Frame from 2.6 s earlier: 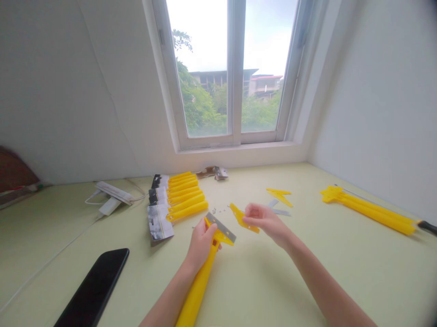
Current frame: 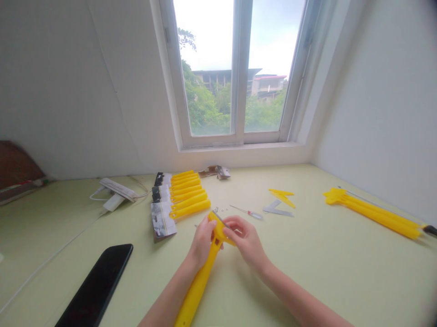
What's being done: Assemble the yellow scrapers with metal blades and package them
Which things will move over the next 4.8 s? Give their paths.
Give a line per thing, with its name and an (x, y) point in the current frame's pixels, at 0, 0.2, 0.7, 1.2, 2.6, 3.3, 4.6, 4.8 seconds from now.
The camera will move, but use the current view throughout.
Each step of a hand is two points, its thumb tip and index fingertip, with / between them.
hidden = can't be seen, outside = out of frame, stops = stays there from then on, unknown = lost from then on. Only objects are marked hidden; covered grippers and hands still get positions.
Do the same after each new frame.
yellow scraper with metal blade: (206, 266) (206, 266) (206, 267) (206, 266) (210, 265) (217, 273) (208, 267) (208, 267)
yellow blade clamp plate: (221, 229) (221, 229) (221, 229) (221, 227) (231, 230) (241, 242) (231, 229) (231, 229)
left hand: (217, 221)/(220, 224) (217, 221)/(220, 225) (217, 221)/(220, 225) (218, 224)/(221, 225) (228, 229)/(233, 231) (236, 242)/(240, 242) (227, 229)/(232, 230) (227, 229)/(232, 230)
right hand: (225, 229)/(224, 224) (225, 229)/(223, 226) (225, 229)/(223, 225) (223, 235)/(223, 226) (233, 226)/(233, 232) (235, 221)/(230, 218) (237, 224)/(229, 224) (238, 225)/(230, 224)

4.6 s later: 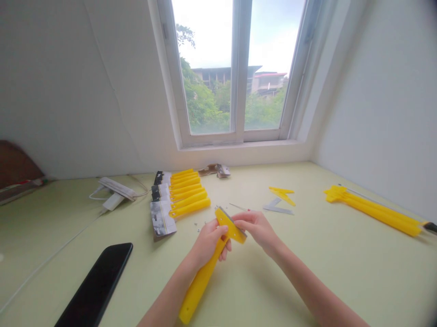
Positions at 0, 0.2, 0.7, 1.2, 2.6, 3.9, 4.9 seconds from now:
yellow scraper with metal blade: (208, 265) (208, 265) (210, 266) (209, 266) (194, 253) (200, 257) (206, 266)
yellow blade clamp plate: (230, 227) (230, 227) (232, 229) (232, 229) (205, 212) (214, 218) (227, 231)
left hand: (227, 228)/(231, 228) (227, 228)/(232, 228) (227, 230)/(233, 232) (228, 231)/(233, 231) (205, 212)/(204, 217) (213, 218)/(215, 222) (222, 229)/(227, 229)
right hand: (237, 223)/(228, 222) (237, 223)/(229, 223) (238, 225)/(232, 219) (239, 225)/(233, 220) (219, 223)/(218, 228) (232, 209)/(230, 211) (219, 221)/(220, 220)

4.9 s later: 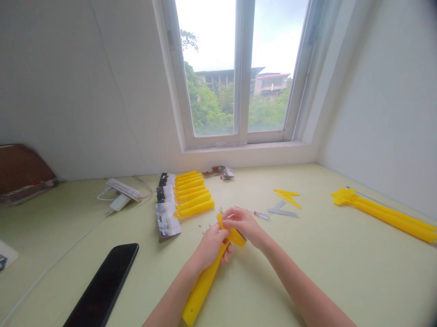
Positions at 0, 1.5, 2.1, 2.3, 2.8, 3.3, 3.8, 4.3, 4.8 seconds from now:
yellow scraper with metal blade: (211, 268) (211, 267) (194, 248) (197, 251) (202, 254) (203, 255) stops
yellow blade clamp plate: (232, 233) (232, 233) (199, 208) (204, 212) (213, 215) (214, 215) (217, 219) stops
left hand: (227, 231)/(232, 232) (228, 231)/(231, 233) (199, 209)/(199, 215) (204, 211)/(204, 216) (212, 215)/(213, 220) (214, 216)/(215, 220) (216, 219)/(218, 223) (217, 219)/(219, 223) (218, 219)/(221, 223)
right hand: (224, 223)/(224, 222) (224, 223)/(225, 218) (230, 211)/(226, 209) (230, 211)/(226, 214) (224, 217)/(222, 217) (223, 221)/(222, 218) (226, 226)/(226, 219) (227, 222)/(226, 225) (228, 225)/(226, 225)

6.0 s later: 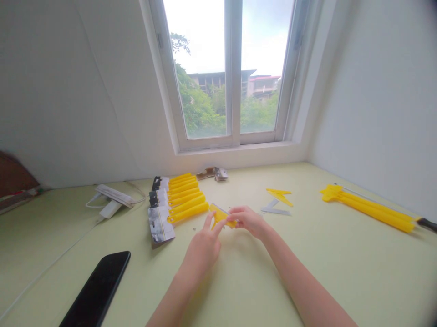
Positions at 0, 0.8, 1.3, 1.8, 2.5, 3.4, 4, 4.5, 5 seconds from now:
yellow scraper with metal blade: (219, 221) (205, 242) (194, 238) (204, 242) (207, 248) (206, 247) (206, 245) (203, 243) (203, 244)
yellow blade clamp plate: (222, 216) (213, 209) (205, 203) (220, 210) (224, 216) (223, 215) (222, 215) (216, 212) (216, 213)
small clear-handled screwdriver: (249, 214) (249, 214) (249, 214) (249, 214) (249, 214) (249, 214) (249, 214) (241, 203) (238, 204)
left hand: (214, 239)/(227, 218) (209, 231)/(217, 214) (203, 216)/(198, 200) (213, 224)/(210, 207) (219, 230)/(218, 213) (218, 228)/(216, 212) (217, 227)/(214, 211) (213, 224)/(209, 210) (213, 224)/(209, 210)
right hand: (228, 219)/(228, 220) (229, 203)/(220, 211) (228, 227)/(226, 229) (231, 202)/(230, 205) (223, 211)/(223, 213) (237, 212)/(235, 213) (254, 211)/(255, 213) (248, 203)/(243, 204) (244, 204)/(239, 206)

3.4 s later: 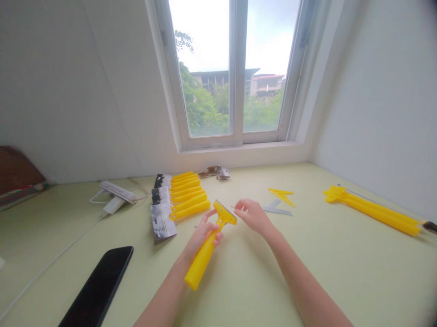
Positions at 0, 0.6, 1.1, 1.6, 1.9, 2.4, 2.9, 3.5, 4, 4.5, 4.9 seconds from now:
small clear-handled screwdriver: (233, 207) (251, 213) (243, 202) (240, 202) (238, 203) (239, 203) (239, 203) (239, 203) (238, 206) (237, 204) (236, 202)
right hand: (238, 211)/(236, 212) (255, 211)/(256, 212) (250, 202)/(245, 204) (246, 203)/(241, 205) (245, 204)/(240, 206) (245, 204)/(240, 205) (245, 204)/(240, 205) (245, 205)/(240, 206) (239, 204)/(236, 204) stops

